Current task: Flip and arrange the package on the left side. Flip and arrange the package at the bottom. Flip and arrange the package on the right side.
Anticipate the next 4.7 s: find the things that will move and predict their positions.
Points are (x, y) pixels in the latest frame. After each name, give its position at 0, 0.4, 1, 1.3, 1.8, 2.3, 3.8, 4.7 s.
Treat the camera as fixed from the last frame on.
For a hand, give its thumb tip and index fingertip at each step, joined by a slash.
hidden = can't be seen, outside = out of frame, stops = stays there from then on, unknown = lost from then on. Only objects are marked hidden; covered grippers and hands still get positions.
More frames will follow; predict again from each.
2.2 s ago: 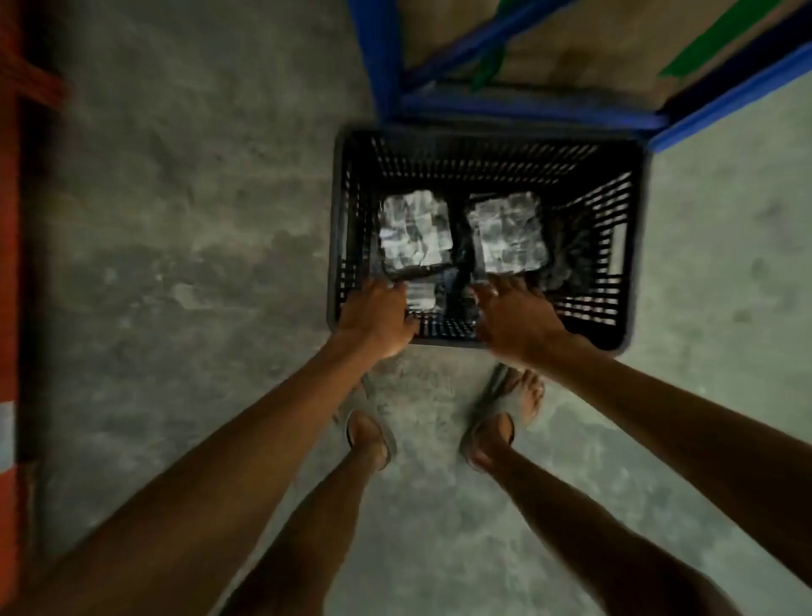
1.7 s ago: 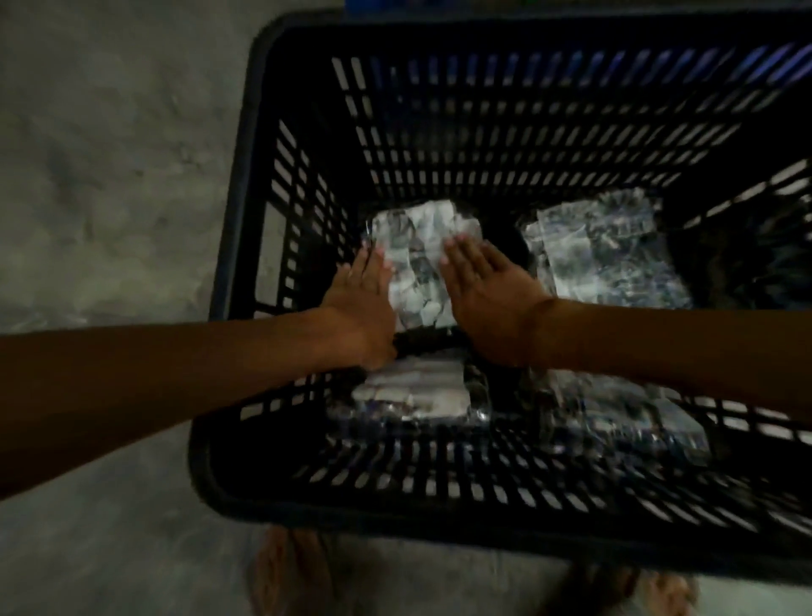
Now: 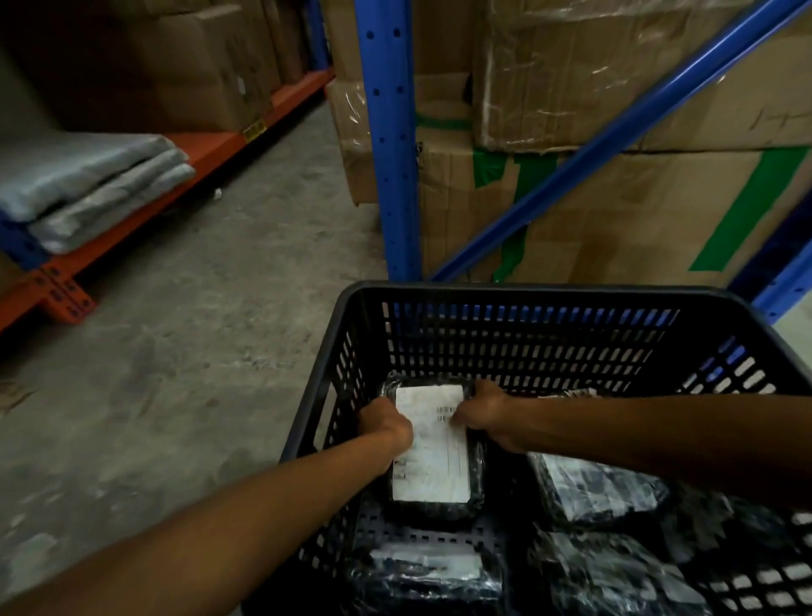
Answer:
black wrapped package with white label: (433, 447) (435, 446) (443, 495) stops
black wrapped package with barcode label: (428, 574) (428, 574) (439, 560) (460, 498) (441, 413) (436, 429) hidden (439, 476)
large black package with QR label: (594, 470) (594, 470) (594, 470) (594, 470) (594, 470) (594, 470) (460, 435) (427, 400)
left hand: (392, 415)/(385, 413) (403, 418)/(399, 406) (391, 589)/(375, 566) (436, 418)/(430, 461) (411, 401)/(407, 394) (414, 424)/(400, 397) (436, 381)/(426, 403) (515, 417)/(506, 350)
right hand: (453, 425)/(455, 402) (456, 428)/(458, 415) (474, 594)/(452, 558) (505, 410)/(490, 438) (457, 425)/(472, 410) (475, 438)/(477, 419) (482, 419)/(479, 389) (525, 400)/(524, 364)

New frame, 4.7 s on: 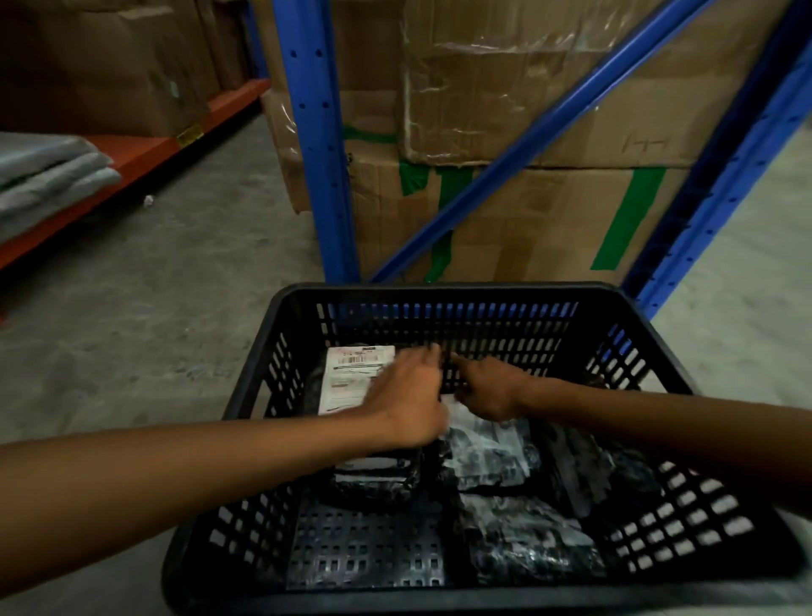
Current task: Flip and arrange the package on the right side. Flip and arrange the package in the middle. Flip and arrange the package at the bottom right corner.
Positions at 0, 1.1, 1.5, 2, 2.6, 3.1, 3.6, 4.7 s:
black wrapped package with QR label: (488, 447) (562, 372) (528, 424) (496, 430) (525, 451) stops
black package with wrinkled label: (527, 539) (527, 539) (527, 539) (527, 539) (527, 539) (550, 531) (532, 417) (497, 399)
left hand: (440, 402)/(434, 343) (493, 308)/(499, 334) (493, 389)/(444, 378) (453, 417)/(440, 413) (454, 567)/(486, 476) (491, 557)/(498, 504) (467, 344)/(454, 373) (472, 419)/(446, 364)
right hand: (453, 389)/(453, 357) (590, 322)/(564, 311) (523, 403)/(525, 394) (485, 422)/(519, 385) (549, 538)/(512, 483) (570, 515)/(553, 520) (537, 380)/(555, 363) (517, 405)/(520, 374)

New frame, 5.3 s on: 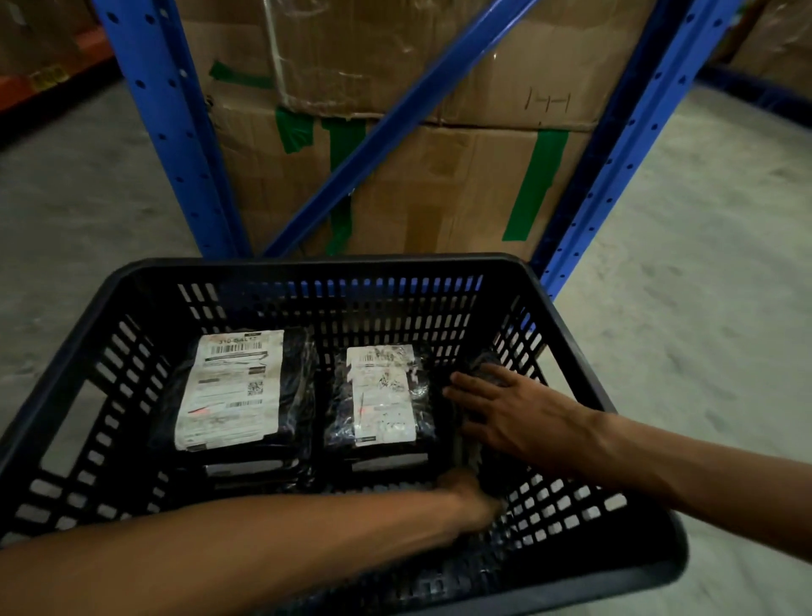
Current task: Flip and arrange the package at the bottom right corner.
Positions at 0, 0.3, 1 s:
black package with plain white label: (488, 432) (491, 432) (379, 361)
right hand: (501, 440)/(475, 422) (510, 426)/(460, 403) (407, 312)/(415, 338)

